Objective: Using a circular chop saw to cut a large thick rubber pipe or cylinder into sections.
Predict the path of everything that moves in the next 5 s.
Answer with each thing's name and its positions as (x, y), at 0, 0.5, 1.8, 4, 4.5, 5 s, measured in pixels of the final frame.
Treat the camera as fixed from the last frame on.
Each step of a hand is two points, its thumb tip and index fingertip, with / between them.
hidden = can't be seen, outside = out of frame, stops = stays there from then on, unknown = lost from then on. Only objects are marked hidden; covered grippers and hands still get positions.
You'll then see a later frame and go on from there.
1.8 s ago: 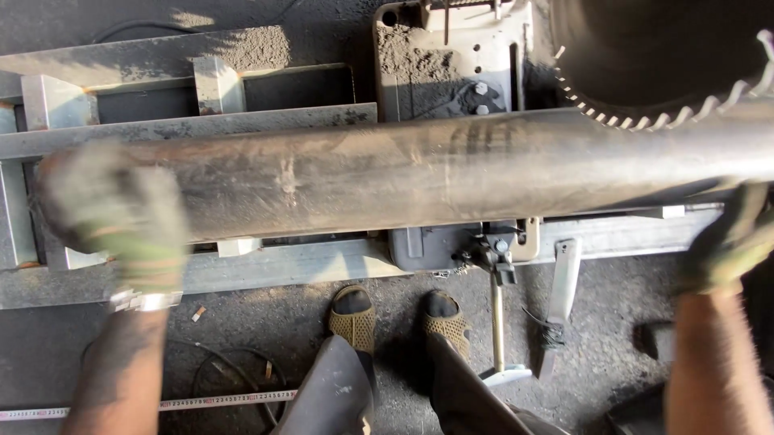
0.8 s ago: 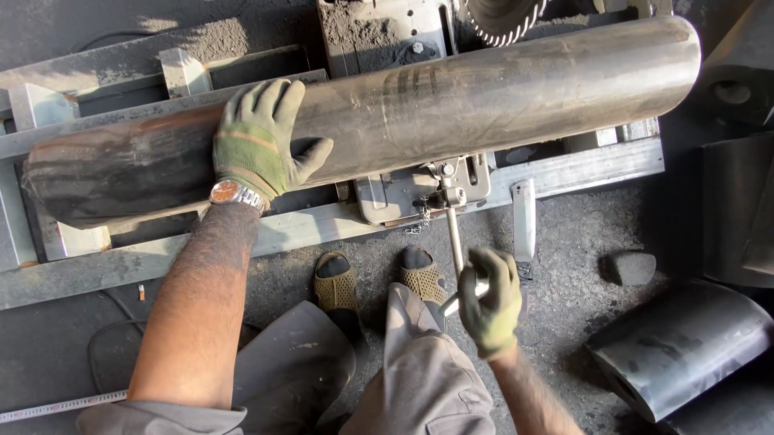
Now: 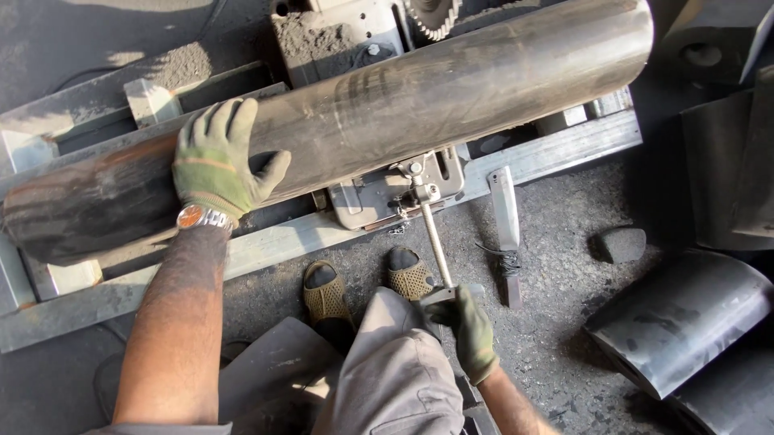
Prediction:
large dark cylinder: (339, 130) (340, 130) (344, 124) (265, 121) (262, 113) (345, 101)
metal vise screw with T-handle: (451, 292) (451, 291) (448, 290) (454, 260) stops
left hand: (290, 157)/(248, 101) (283, 155)/(244, 101) (279, 153)/(240, 98) (239, 112)/(226, 93) (210, 108)/(199, 88) (252, 101)/(229, 82)
right hand: (458, 293)/(450, 289) (456, 285)/(429, 292) (452, 293)/(435, 285) unknown

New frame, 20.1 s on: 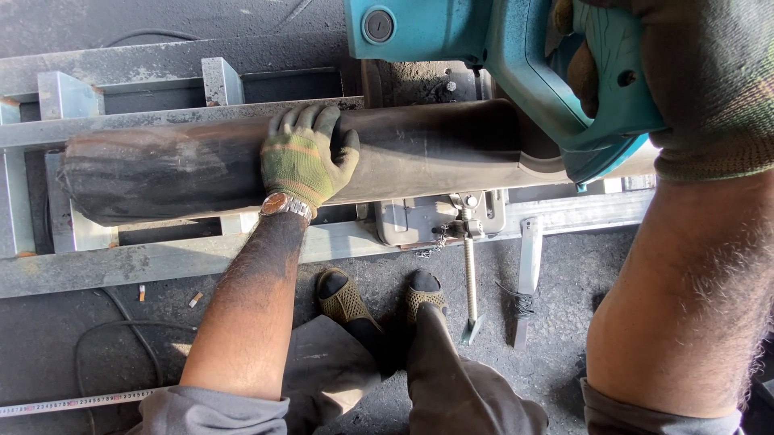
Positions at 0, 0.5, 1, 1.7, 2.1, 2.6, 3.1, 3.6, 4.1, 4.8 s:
teal chop saw head with circular blade: hidden hidden (550, 75) (548, 84) (548, 88) (549, 91) (547, 92) (547, 97) (550, 101) (548, 106)

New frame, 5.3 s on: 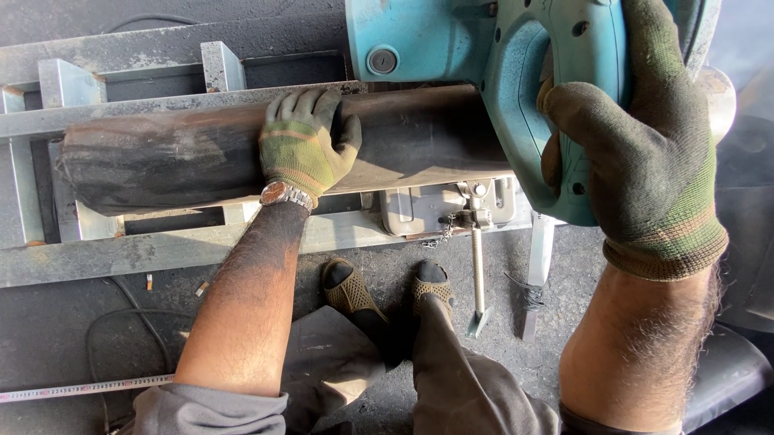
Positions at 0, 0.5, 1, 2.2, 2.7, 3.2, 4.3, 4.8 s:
teal chop saw head with circular blade: (551, 85) (550, 86) (550, 87) (549, 93) (548, 96) (547, 99) hidden hidden
right hand: (548, 102)/(554, 57) (544, 109)/(543, 112) (546, 117)/(546, 68) (546, 135)/(602, 11) (548, 141)/(604, 26) (544, 145)/(600, 35) unknown

